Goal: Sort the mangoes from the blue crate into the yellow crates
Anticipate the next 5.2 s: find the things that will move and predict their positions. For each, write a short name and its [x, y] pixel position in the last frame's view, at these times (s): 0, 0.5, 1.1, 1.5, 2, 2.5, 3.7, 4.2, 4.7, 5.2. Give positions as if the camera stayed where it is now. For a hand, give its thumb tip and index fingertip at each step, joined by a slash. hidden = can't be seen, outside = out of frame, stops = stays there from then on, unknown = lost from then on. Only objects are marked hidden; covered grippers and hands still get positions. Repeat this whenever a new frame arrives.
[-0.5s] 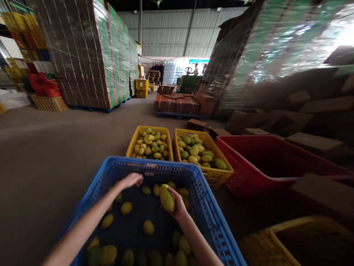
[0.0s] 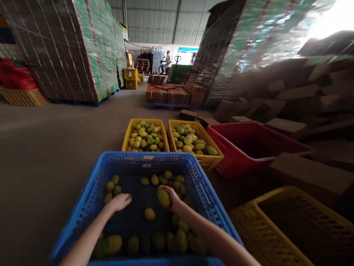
large yellow mango: [177, 165] [186, 145] [179, 147] stops
pale green mango: hidden hidden hidden [152, 185] [128, 190] [126, 187] [145, 183] [139, 176] [145, 184] [143, 180]
left hand: [133, 206]/[130, 207] [127, 204]/[126, 207] [126, 202]/[125, 203] [133, 182]/[138, 186] [126, 183]/[132, 181] [123, 181]/[129, 179] [141, 179]/[145, 184] [144, 184]/[138, 173] [146, 190]/[145, 178] [141, 180]/[143, 178]

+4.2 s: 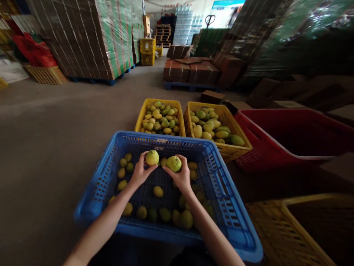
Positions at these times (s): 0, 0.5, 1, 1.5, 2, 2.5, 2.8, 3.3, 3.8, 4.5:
pale green mango: [152, 157] [157, 166] [155, 162] [153, 166] [148, 164] [146, 163] [144, 164] stops
large yellow-green mango: [174, 163] [171, 166] [170, 164] [167, 168] [170, 168] [172, 168] [169, 171] [165, 175] stops
left hand: [157, 165]/[151, 154] [158, 171]/[157, 160] [154, 162]/[156, 160] [152, 161]/[154, 162] [145, 158]/[151, 158] [143, 160]/[149, 158] [140, 158]/[147, 159] [139, 162]/[147, 163] [138, 161]/[145, 161] [140, 160]/[147, 159]
right hand: [164, 167]/[175, 158] [163, 171]/[172, 158] [170, 164]/[172, 159] [169, 159]/[165, 162] [173, 160]/[167, 162] [174, 162]/[169, 163] [172, 164]/[167, 165] [165, 165]/[162, 169] stops

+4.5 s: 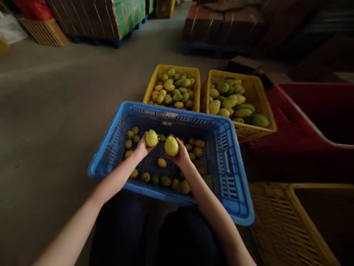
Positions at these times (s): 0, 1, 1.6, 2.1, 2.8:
pale green mango: [152, 138] [155, 142] [153, 137] [158, 135] [164, 137]
large yellow-green mango: [171, 146] [177, 147] [179, 141] [180, 140] [178, 138]
left hand: [147, 132]/[155, 132] [155, 132]/[159, 137] [148, 131]/[158, 133] [161, 135]/[157, 132] [168, 144]/[164, 131]
right hand: [176, 138]/[170, 141] [184, 135]/[175, 139] [186, 136]/[178, 137] [180, 136]/[182, 137] [172, 145]/[180, 133]

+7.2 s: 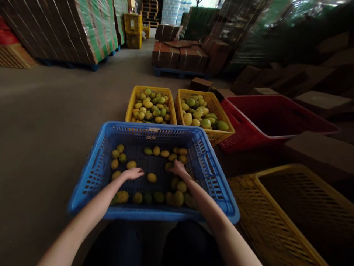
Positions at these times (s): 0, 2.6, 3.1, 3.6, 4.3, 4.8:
bumpy dark green mango: [169, 167] [118, 146] [125, 147] [138, 156] [140, 163] [141, 158]
small smooth yellow mango: hidden hidden [142, 162] [148, 158] [150, 160] [152, 161]
left hand: [144, 171]/[142, 171] [113, 141]/[120, 138] [121, 143]/[127, 141] [136, 150]/[139, 152] [138, 155]/[145, 156] [139, 151]/[143, 155]

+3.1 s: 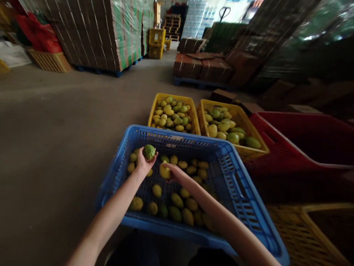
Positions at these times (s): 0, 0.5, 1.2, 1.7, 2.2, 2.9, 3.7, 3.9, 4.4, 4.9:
bumpy dark green mango: [149, 152] [164, 165] [168, 172] [164, 167] [164, 163] [163, 158] [165, 158] [168, 162] [163, 157] [162, 165]
small smooth yellow mango: [165, 171] [174, 168] [178, 171] [175, 171] [174, 171] [175, 166] [175, 163] [179, 163] [178, 163] [176, 166]
left hand: [145, 147]/[151, 147] [161, 157]/[166, 160] [168, 164]/[173, 165] [162, 159]/[166, 164] unknown
right hand: [160, 163]/[160, 167] [165, 174]/[170, 168] [174, 174]/[173, 165] [174, 162]/[173, 167] [174, 165]/[172, 171] [176, 160]/[174, 164] [170, 171]/[173, 158] [174, 167]/[177, 156] [173, 168]/[179, 160] [177, 157]/[171, 168]

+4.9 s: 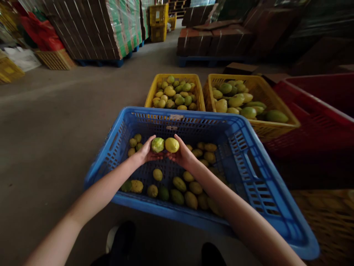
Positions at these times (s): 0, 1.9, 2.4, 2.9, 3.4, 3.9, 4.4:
bumpy dark green mango: [158, 145] [167, 144] [166, 145] [169, 149] [171, 147] [178, 154] [177, 146]
small smooth yellow mango: [172, 145] [151, 143] [151, 145] [156, 149] [156, 145] [155, 150] [155, 142]
left hand: [155, 136]/[164, 147] [148, 128]/[152, 137] [149, 129]/[154, 139] [154, 136]/[159, 140] [153, 138]/[158, 137] [157, 137]/[161, 143] [152, 136]/[161, 133]
right hand: [173, 136]/[167, 147] [157, 153]/[163, 135] [158, 155]/[162, 136] [168, 141]/[161, 147] [174, 140]/[169, 142] [176, 137]/[171, 144] [180, 137]/[174, 135]

